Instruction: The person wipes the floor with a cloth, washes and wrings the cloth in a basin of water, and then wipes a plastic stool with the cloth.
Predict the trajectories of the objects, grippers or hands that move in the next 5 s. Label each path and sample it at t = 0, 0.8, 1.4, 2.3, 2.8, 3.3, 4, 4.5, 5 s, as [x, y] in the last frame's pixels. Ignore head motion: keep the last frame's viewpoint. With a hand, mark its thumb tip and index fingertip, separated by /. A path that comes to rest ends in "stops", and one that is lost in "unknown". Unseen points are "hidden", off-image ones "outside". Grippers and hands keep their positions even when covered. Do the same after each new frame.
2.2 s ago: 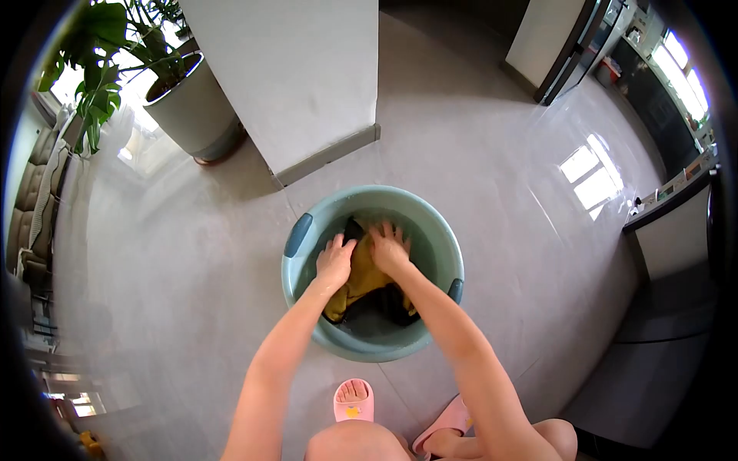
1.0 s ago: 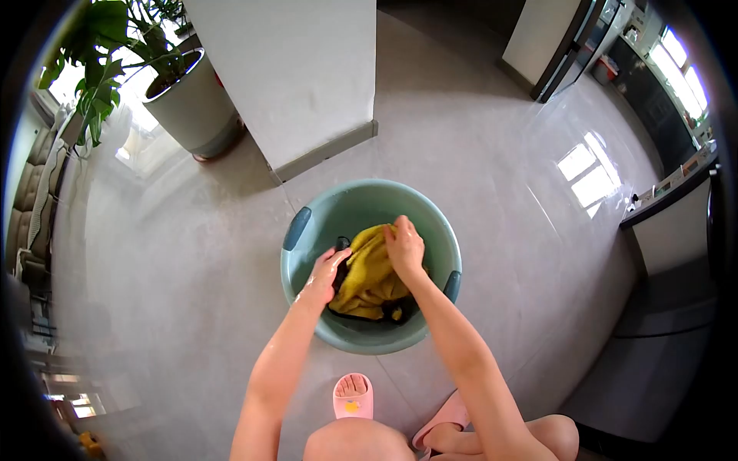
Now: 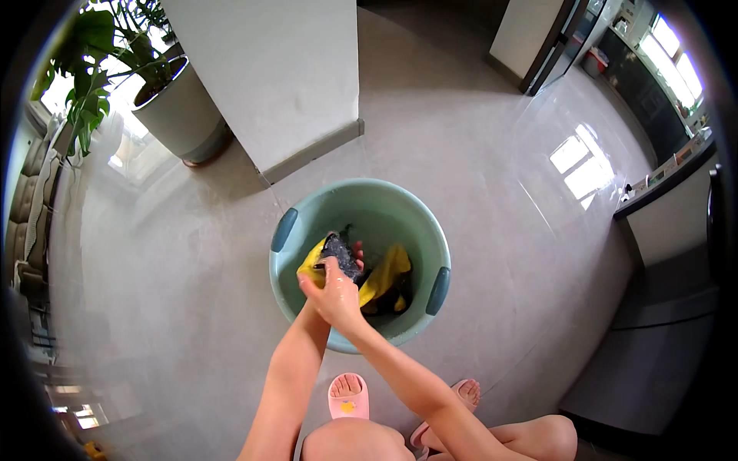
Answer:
yellow cloth with dark trim: [355, 273] [363, 285] [358, 279] [361, 284] [364, 286] [370, 262] [374, 269] [352, 294] [358, 275]
left hand: [336, 236]/[351, 236] [350, 270]/[339, 259] [347, 232]/[356, 241] [321, 249]/[328, 249] [331, 278]/[330, 274] [353, 285]/[334, 225] [349, 276]/[350, 256] [348, 282]/[353, 254] [351, 296]/[336, 260]
right hand: [307, 274]/[324, 263] [369, 250]/[370, 231] [322, 274]/[340, 263] [366, 243]/[352, 221] [372, 248]/[367, 236] [357, 206]/[367, 194] [395, 246]/[397, 233] [358, 289]/[348, 231] [369, 250]/[369, 241]

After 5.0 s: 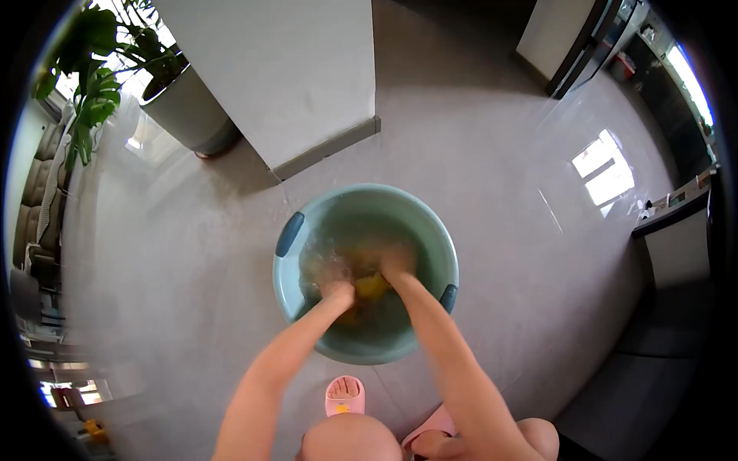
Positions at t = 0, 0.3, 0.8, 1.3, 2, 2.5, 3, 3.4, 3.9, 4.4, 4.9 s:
yellow cloth with dark trim: [366, 280] [360, 286] [357, 271] [40, 244] [334, 77] [307, 210] hidden [362, 381] hidden hidden hidden
left hand: [356, 300]/[344, 262] [354, 276]/[352, 262] [318, 290]/[313, 295] [292, 98]/[397, 271] [311, 81]/[216, 152] [147, 282]/[268, 247] unknown
right hand: [377, 255]/[378, 246] [380, 268]/[389, 257] [369, 275]/[393, 279] unknown

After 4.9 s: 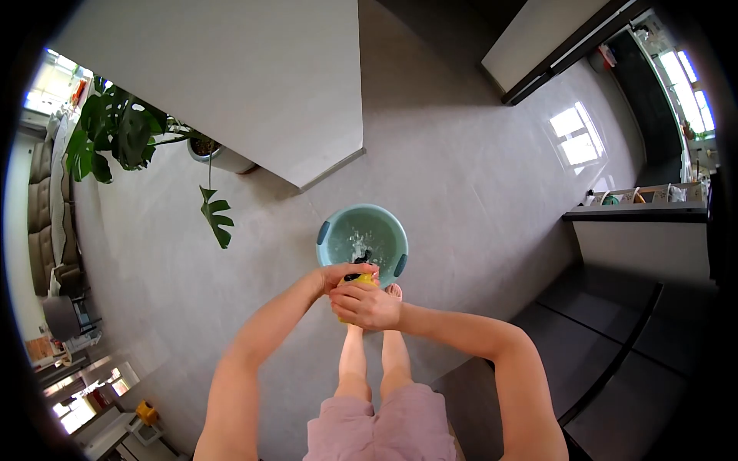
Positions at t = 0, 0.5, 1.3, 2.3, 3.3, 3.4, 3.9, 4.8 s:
yellow cloth with dark trim: [363, 279] [362, 296] [373, 273] [391, 283] outside [414, 404] [367, 418] outside
left hand: [375, 264]/[374, 276] [388, 294]/[377, 299] [369, 248]/[382, 259] [340, 286]/[334, 266] outside outside [303, 394]/[319, 390] outside
right hand: [343, 312]/[338, 306] [338, 326]/[336, 322] [363, 309]/[356, 300] [409, 278]/[393, 277] [366, 443]/[383, 355] [400, 437]/[382, 382] [368, 445]/[344, 395] outside

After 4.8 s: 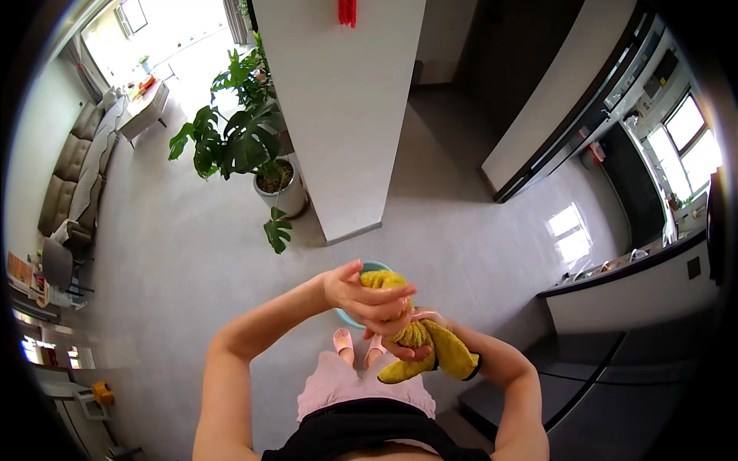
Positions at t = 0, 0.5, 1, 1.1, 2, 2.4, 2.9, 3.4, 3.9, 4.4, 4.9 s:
yellow cloth with dark trim: [415, 332] [417, 323] [400, 309] [400, 305] [399, 283] [390, 277] [420, 255] [424, 248] [424, 254] [416, 263] [436, 259]
left hand: [401, 290]/[407, 315] [382, 275]/[401, 271] [370, 277]/[383, 267] [366, 279]/[375, 270] [370, 289]/[368, 282] [371, 280]/[373, 262] [404, 291]/[386, 266] [395, 296]/[414, 264] [383, 304]/[373, 260] [396, 290]/[408, 288] [402, 271]/[390, 259]
right hand: [406, 312]/[381, 343] [389, 325]/[384, 302] [381, 298]/[386, 275] [381, 296]/[385, 274] [381, 280]/[381, 273] [388, 276]/[391, 267] [409, 251]/[420, 248] [411, 254]/[409, 254] [442, 228]/[446, 234] [423, 248]/[421, 256] [425, 256]/[419, 260]

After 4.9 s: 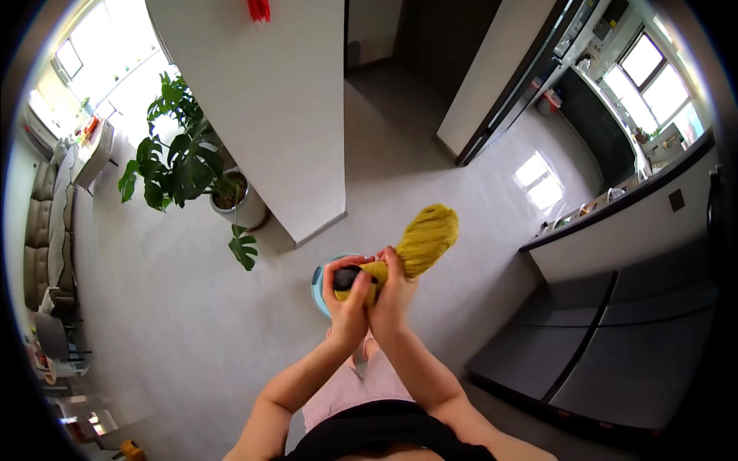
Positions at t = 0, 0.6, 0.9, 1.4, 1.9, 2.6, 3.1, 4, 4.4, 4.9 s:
yellow cloth with dark trim: [401, 254] [340, 302] [340, 323] [341, 316] [330, 333] [334, 322] [218, 359] [110, 452] hidden hidden
left hand: [367, 275]/[352, 264] [359, 251]/[358, 264] [380, 270]/[374, 278] [385, 285]/[376, 288] [375, 292]/[373, 293] [385, 299]/[376, 294] [214, 374]/[216, 369] [107, 452]/[103, 451] unknown
right hand: [389, 251]/[384, 257] [352, 293]/[361, 283] [358, 308]/[359, 303] [346, 315]/[347, 311] [369, 315]/[371, 313] [339, 308]/[342, 303] [214, 364]/[211, 343] [106, 447]/[106, 446] unknown

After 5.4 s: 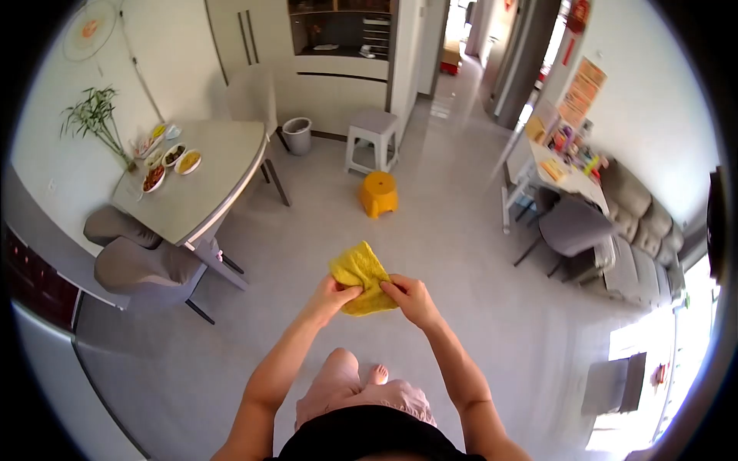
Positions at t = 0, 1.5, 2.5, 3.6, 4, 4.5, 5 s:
yellow cloth with dark trim: [363, 280] [417, 146] [417, 148] [431, 143] [410, 153] [417, 155] [411, 153]
grey and white plastic stool: [372, 141] [372, 141] [351, 123] [402, 173] [404, 158] [407, 147] [407, 147]
left hand: [360, 291]/[361, 271] [362, 132]/[366, 140] [329, 114]/[335, 120] [380, 163]/[384, 173] [383, 156]/[381, 159] [387, 154]/[384, 151] [387, 156]/[384, 153]
right hand: [384, 282]/[382, 288] [425, 149]/[424, 151] [427, 150]/[425, 153] [423, 145]/[426, 145] [389, 151]/[398, 146] [405, 153]/[411, 147] [394, 149]/[399, 144]

